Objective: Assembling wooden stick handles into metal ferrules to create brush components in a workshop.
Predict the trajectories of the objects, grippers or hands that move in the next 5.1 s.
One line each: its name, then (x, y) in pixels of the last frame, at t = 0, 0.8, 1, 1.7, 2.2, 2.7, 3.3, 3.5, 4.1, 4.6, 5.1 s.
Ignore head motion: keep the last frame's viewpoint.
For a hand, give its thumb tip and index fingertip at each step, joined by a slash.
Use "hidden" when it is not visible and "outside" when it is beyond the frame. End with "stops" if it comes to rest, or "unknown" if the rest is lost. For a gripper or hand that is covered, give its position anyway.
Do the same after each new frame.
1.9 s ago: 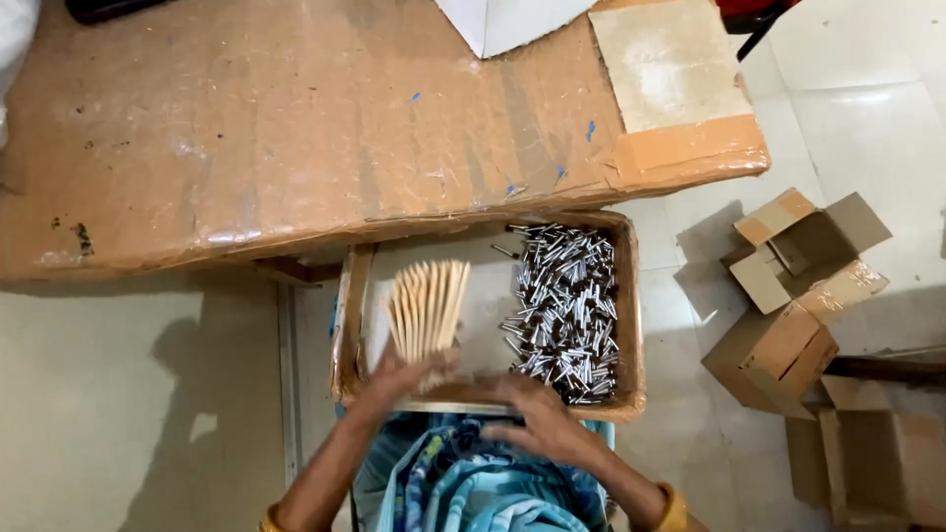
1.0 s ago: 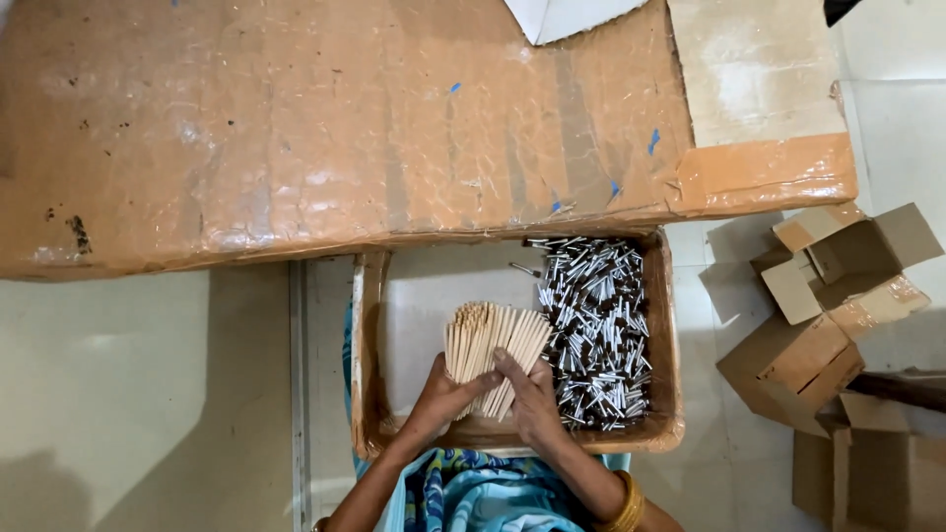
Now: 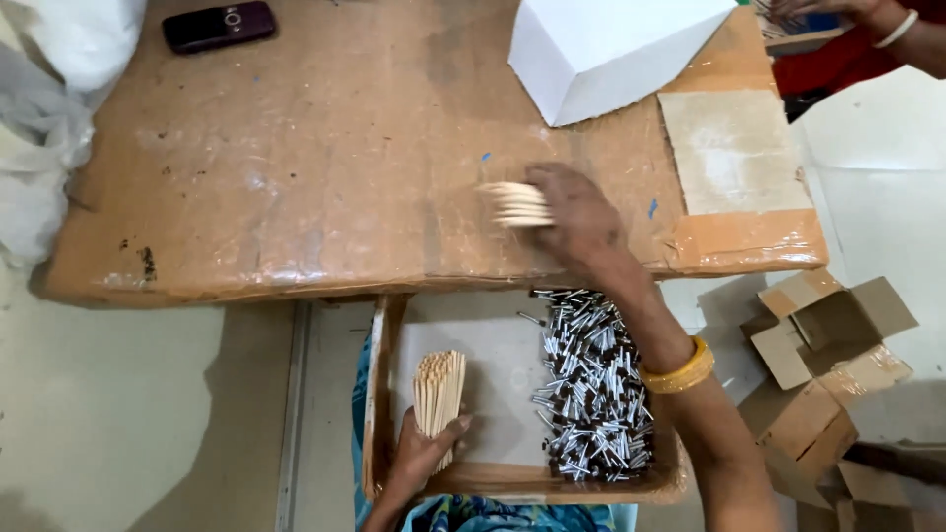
large bundle of wooden sticks: (438, 399) (446, 393) (441, 392) (450, 397) (483, 428) (425, 401) (447, 394) (483, 429) (443, 392) (423, 394) (442, 399)
wooden brush handle: hidden (469, 411) (465, 412) (482, 419) (486, 400) (410, 371) stops
wooden brush handle: hidden hidden hidden hidden hidden (453, 420) (487, 404) (488, 394) hidden hidden hidden
wooden brush handle: hidden hidden hidden hidden hidden hidden hidden hidden (470, 417) (454, 400) (474, 419)
left hand: (467, 418)/(461, 410) (470, 415)/(467, 406) (467, 415)/(465, 401) (480, 418)/(488, 409) (472, 436)/(473, 402) (455, 423)/(455, 414) (485, 413)/(476, 399) (477, 433)/(476, 400) (473, 408)/(476, 399) (455, 409)/(449, 388) (472, 416)/(475, 406)
right hand: (525, 219)/(533, 173) (543, 308)/(537, 303) (535, 330)/(528, 319) (543, 349)/(537, 351) (513, 366)/(508, 374) (540, 316)/(537, 305) (528, 352)/(524, 358) (520, 357)/(513, 365) (523, 338)/(523, 336) (531, 362)/(527, 350) (525, 349)/(517, 346)

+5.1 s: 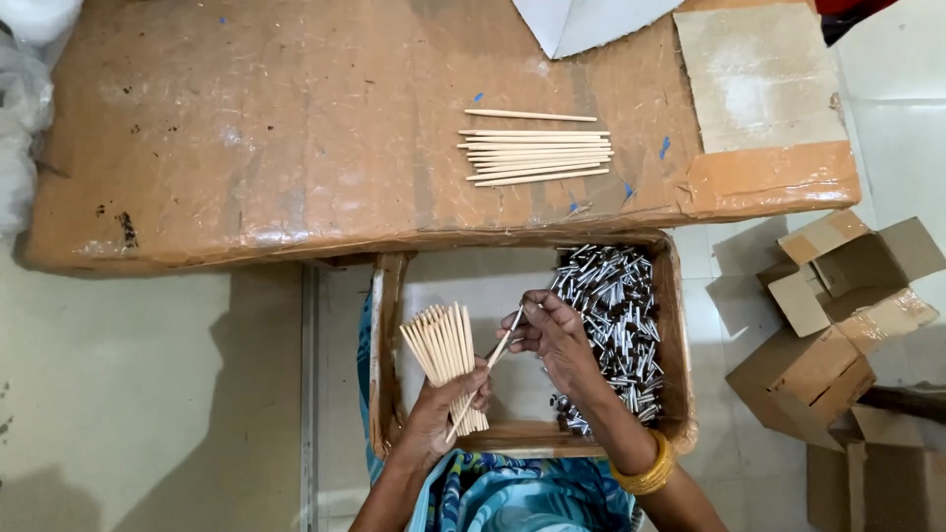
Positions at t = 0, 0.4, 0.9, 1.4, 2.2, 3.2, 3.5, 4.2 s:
large bundle of wooden sticks: (446, 359) (454, 363) (456, 361) (496, 395) (440, 356) (455, 358) (491, 383) (441, 354)
wooden brush handle: (480, 378) (490, 377) (493, 373) (493, 359) (484, 393) hidden hidden hidden
wooden brush handle: hidden hidden hidden hidden hidden (492, 374) (514, 358) hidden
left hand: (478, 376)/(481, 366) (491, 380)/(493, 368) (491, 377)/(493, 366) (493, 394)/(488, 362) (465, 380)/(458, 370) (488, 376)/(487, 370) (473, 393)/(482, 359) (467, 374)/(460, 358)
right hand: (533, 307)/(524, 304) (544, 309)/(534, 305) (541, 317)/(534, 313) (516, 332)/(515, 340) (536, 294)/(541, 292) (535, 326)/(532, 332) (551, 316)/(540, 303) (552, 288)/(552, 276)

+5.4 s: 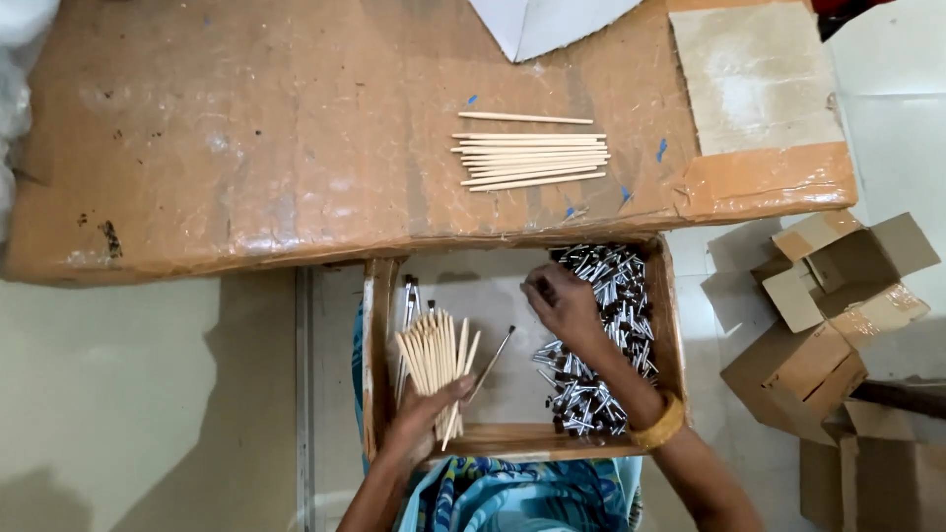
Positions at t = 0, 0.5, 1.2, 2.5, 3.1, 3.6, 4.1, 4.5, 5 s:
large bundle of wooden sticks: (433, 364) (473, 381) (438, 354) (454, 358) (480, 384) (441, 367) (447, 362) (474, 387) (419, 361)
wooden brush handle: (461, 387) (495, 362) (492, 373) hidden hidden hidden hidden hidden hidden
wooden brush handle: hidden hidden (470, 374) (484, 376) (506, 361) (492, 388) hidden hidden hidden
wooden brush handle: hidden hidden hidden hidden hidden hidden (475, 380) (497, 365) (474, 386)
left hand: (467, 383)/(465, 380) (487, 397)/(487, 363) (474, 373)/(470, 364) (486, 373)/(489, 365) (485, 401)/(489, 382) (465, 383)/(460, 370) (474, 375)/(481, 369) (488, 408)/(487, 378) (446, 378)/(435, 365)
right hand: (527, 296)/(526, 291) (518, 335)/(515, 340) (540, 283)/(547, 277) (541, 310)/(533, 309) (527, 330)/(521, 345) (539, 306)/(538, 298) (530, 315)/(527, 318) (519, 330)/(518, 337) (518, 280)/(517, 265)

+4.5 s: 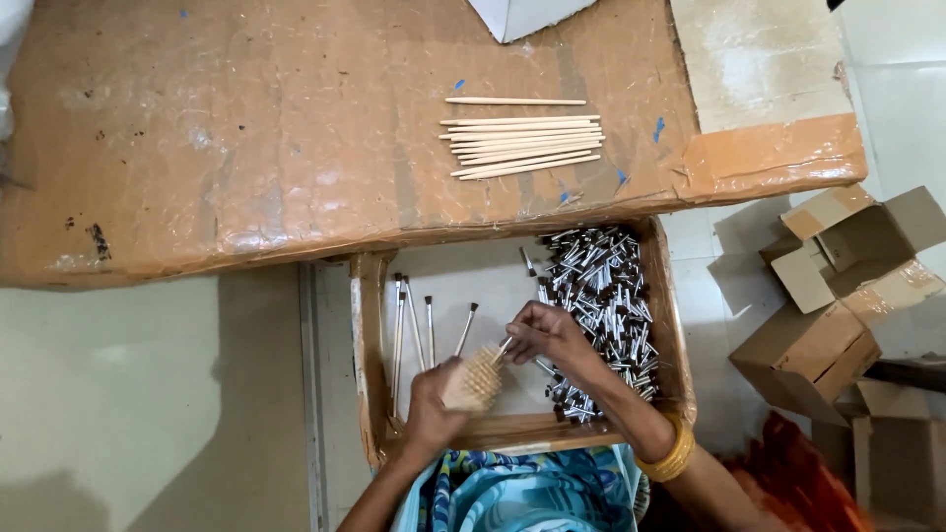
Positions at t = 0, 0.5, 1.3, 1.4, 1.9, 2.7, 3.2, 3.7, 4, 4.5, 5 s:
large bundle of wooden sticks: (471, 383) (416, 357) (465, 373) (472, 388) (420, 371) (498, 405) (486, 399) (446, 367) (436, 360) (450, 361) (429, 375)
wooden brush handle: (495, 359) (472, 381) hidden hidden hidden hidden hidden hidden hidden hidden hidden
wooden brush handle: hidden hidden (491, 363) (490, 360) (476, 386) hidden hidden hidden hidden hidden hidden
wooden brush handle: hidden hidden hidden hidden hidden hidden hidden hidden (465, 361) (488, 371) hidden
left hand: (486, 403)/(484, 373) (443, 374)/(433, 360) (481, 396)/(476, 367) (463, 397)/(472, 373) (450, 389)/(444, 368) (494, 403)/(487, 377) (465, 415)/(470, 369) (456, 383)/(446, 364) (468, 373)/(462, 352) (481, 376)/(489, 370) (450, 393)/(443, 382)
right hand: (515, 324)/(515, 331) (514, 272)/(513, 257) (516, 327)/(512, 335) (521, 320)/(517, 325) (551, 288)/(555, 277) (518, 333)/(523, 338) (522, 336)/(525, 347) (540, 300)/(541, 291) (554, 289)/(555, 277) (543, 313)/(540, 317) (516, 322)/(501, 301)

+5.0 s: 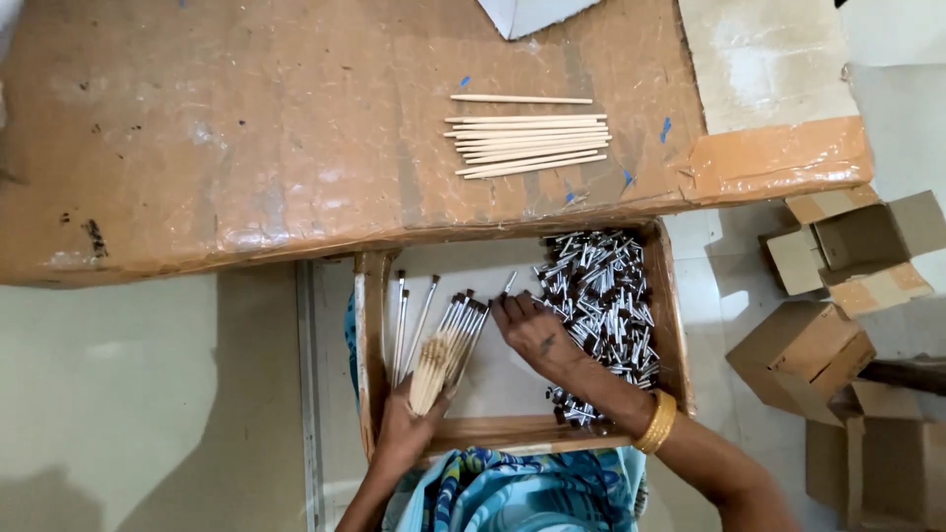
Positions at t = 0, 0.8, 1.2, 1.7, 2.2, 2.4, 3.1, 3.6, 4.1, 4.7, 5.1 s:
large bundle of wooden sticks: (430, 374) (441, 361) (470, 385) (423, 365) (447, 364) (485, 406) (436, 364) (439, 363) (422, 366) (413, 367) (447, 365)
wooden brush handle: hidden hidden hidden (453, 378) (477, 384) (485, 375) hidden hidden hidden hidden hidden
wooden brush handle: hidden hidden hidden hidden hidden hidden (476, 369) (481, 370) (468, 389) stops
left hand: (452, 392)/(445, 381) (476, 375)/(479, 368) (465, 398)/(466, 371) (451, 383)/(450, 371) (483, 378)/(481, 368) (478, 417)/(471, 375) (471, 375)/(475, 369) (477, 377)/(478, 369) (446, 379)/(444, 360) (445, 379)/(442, 369) (476, 374)/(484, 365)
right hand: (518, 322)/(503, 300) (538, 303)/(530, 307) (517, 324)/(511, 331) (498, 296)/(501, 288) (518, 324)/(517, 331) (510, 339)/(509, 350) (525, 303)/(522, 306) (525, 321)/(525, 325) (562, 285)/(556, 271) (558, 276)/(547, 265) (532, 304)/(525, 308)

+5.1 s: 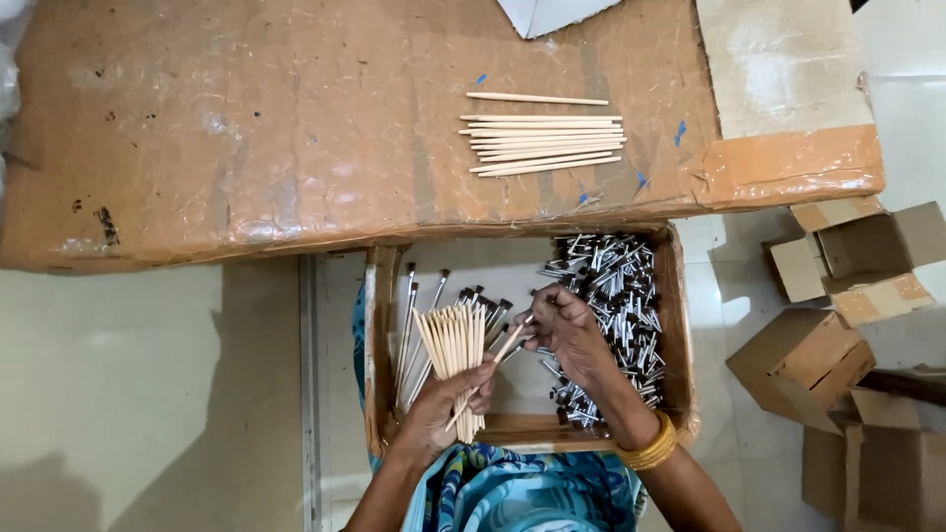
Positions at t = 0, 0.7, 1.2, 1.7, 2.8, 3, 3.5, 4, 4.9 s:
large bundle of wooden sticks: (455, 361) (434, 367) (434, 362) (476, 389) (449, 366) (460, 374) (425, 371) (449, 363) (439, 360)
wooden brush handle: hidden hidden (470, 372) (493, 353) hidden hidden hidden hidden hidden
left hand: (484, 370)/(493, 362) (457, 382)/(458, 375) (467, 370)/(473, 362) (487, 400)/(487, 374) (479, 375)/(488, 371) (479, 391)/(475, 375) (448, 385)/(443, 358) (478, 372)/(488, 366) (474, 374)/(474, 362)
right hand: (542, 303)/(535, 306) (560, 288)/(557, 273) (527, 306)/(524, 309) (525, 321)/(522, 325) (538, 312)/(535, 316) (524, 322)/(522, 328) (522, 279)/(527, 277) (540, 309)/(536, 315) (540, 288)/(540, 286)

